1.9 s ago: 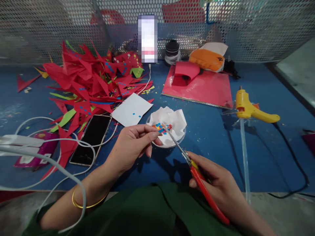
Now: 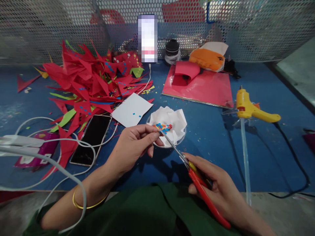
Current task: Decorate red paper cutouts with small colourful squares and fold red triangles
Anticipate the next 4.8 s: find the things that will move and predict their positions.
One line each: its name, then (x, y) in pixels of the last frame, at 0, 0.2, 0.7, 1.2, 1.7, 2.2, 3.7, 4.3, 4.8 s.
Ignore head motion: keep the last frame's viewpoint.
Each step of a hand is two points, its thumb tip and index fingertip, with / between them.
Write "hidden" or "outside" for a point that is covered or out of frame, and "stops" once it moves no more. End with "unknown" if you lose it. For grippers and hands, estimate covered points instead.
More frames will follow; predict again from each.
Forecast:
red and yellow scissors: (192, 169) (192, 169) (192, 168) (192, 169) (192, 169) (194, 170) (206, 165) (210, 135) (196, 133)
left hand: (161, 133)/(161, 136) (162, 133)/(161, 136) (159, 130)/(161, 136) (162, 133)/(161, 136) (163, 133)/(161, 137) (159, 130)/(159, 131) (129, 111)/(130, 114) (119, 111)/(125, 112) (101, 100)/(108, 97)
right hand: (184, 183)/(178, 156) (187, 180)/(177, 156) (185, 180)/(179, 155) (184, 180)/(178, 154) (185, 180)/(178, 157) (186, 188)/(183, 156) (196, 174)/(195, 149) (209, 147)/(211, 130) (200, 135)/(203, 135)

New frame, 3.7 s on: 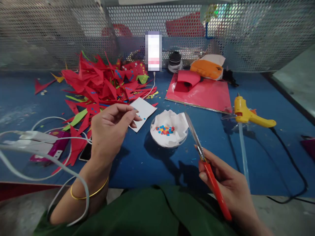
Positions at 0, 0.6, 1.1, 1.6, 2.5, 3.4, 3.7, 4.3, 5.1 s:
red and yellow scissors: (206, 164) (211, 142) (197, 140) (198, 143) stops
left hand: (138, 112)/(139, 114) (128, 113)/(132, 113) (111, 103)/(117, 100) (129, 114)/(134, 112) (128, 119)/(132, 116) (131, 118)/(136, 116) (140, 120)/(142, 118) stops
right hand: (197, 171)/(196, 149) (209, 148)/(211, 132) (201, 137)/(204, 138) (144, 114)/(141, 115) (141, 117)/(139, 119) (155, 107)/(156, 110) (171, 122)/(171, 126) (178, 127)/(178, 128) (182, 138)/(183, 138)

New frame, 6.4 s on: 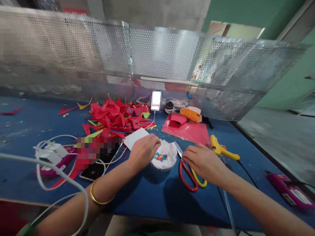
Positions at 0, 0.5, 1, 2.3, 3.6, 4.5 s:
paper-lined bowl of colourful squares: (164, 155) (163, 155) (163, 145) stops
notched red paper sheet: (178, 120) (178, 120) (178, 120) (191, 105) (175, 191) (167, 180)
left hand: (158, 143)/(158, 145) (165, 164)/(161, 144) (166, 164)/(159, 134) (143, 132)/(144, 139) (147, 177)/(147, 163) unknown
right hand: (183, 156)/(184, 161) (185, 152)/(184, 154) (187, 138)/(187, 140) (194, 104)/(195, 104) (185, 203)/(181, 196) (189, 186)/(185, 190)

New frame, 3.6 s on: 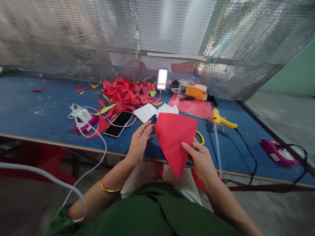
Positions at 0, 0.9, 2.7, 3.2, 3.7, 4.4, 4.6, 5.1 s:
paper-lined bowl of colourful squares: (167, 109) (167, 109) (175, 98) (167, 102) (168, 104) (168, 106) stops
notched red paper sheet: (175, 138) (169, 129) (141, 116) (152, 124) (165, 133) (169, 143) (167, 141) (181, 150)
right hand: (181, 143)/(179, 143) (186, 130)/(182, 137) (177, 110)/(178, 109) (168, 114)/(166, 112) (170, 128)/(175, 135) (183, 137)/(183, 139) (182, 140)/(181, 142) (195, 131)/(189, 128)

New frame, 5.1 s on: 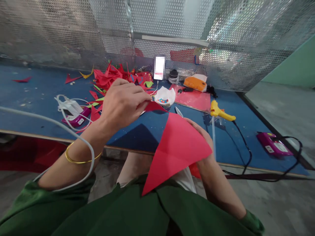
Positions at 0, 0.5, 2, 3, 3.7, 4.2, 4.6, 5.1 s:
red and yellow scissors: (179, 113) (179, 113) (179, 113) (186, 126) (195, 128) (200, 126) (191, 128) (199, 127)
notched red paper sheet: (175, 144) (171, 141) (157, 126) (150, 135) (161, 72) (154, 109) (152, 123) (151, 122)
left hand: (151, 100)/(152, 103) (148, 141)/(151, 130) (156, 122)/(156, 116) (152, 130)/(151, 126) (151, 62)/(157, 49) (153, 115)/(151, 112) stops
right hand: (191, 124)/(185, 121) (182, 135)/(179, 125) (164, 108)/(158, 110) (190, 135)/(192, 130) (187, 133)/(192, 126) (191, 135)/(193, 125) (188, 133)/(185, 125) (195, 128)/(190, 123)

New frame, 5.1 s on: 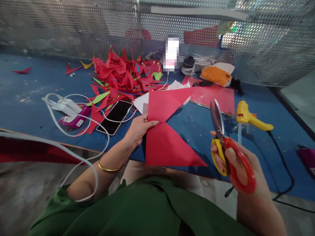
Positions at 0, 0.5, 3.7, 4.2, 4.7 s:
red and yellow scissors: (224, 143) (188, 145) (186, 145) (210, 137) (192, 147)
notched red paper sheet: (159, 128) (160, 129) (155, 137) (155, 131) (156, 132)
left hand: (161, 122)/(159, 116) (160, 123)/(159, 116) (152, 115)/(152, 118) (157, 114)/(154, 116) (159, 126)/(158, 119)
right hand: (222, 148)/(212, 135) (188, 152)/(188, 158) (179, 149)/(174, 143) (216, 141)/(198, 134) (196, 150)/(183, 153)

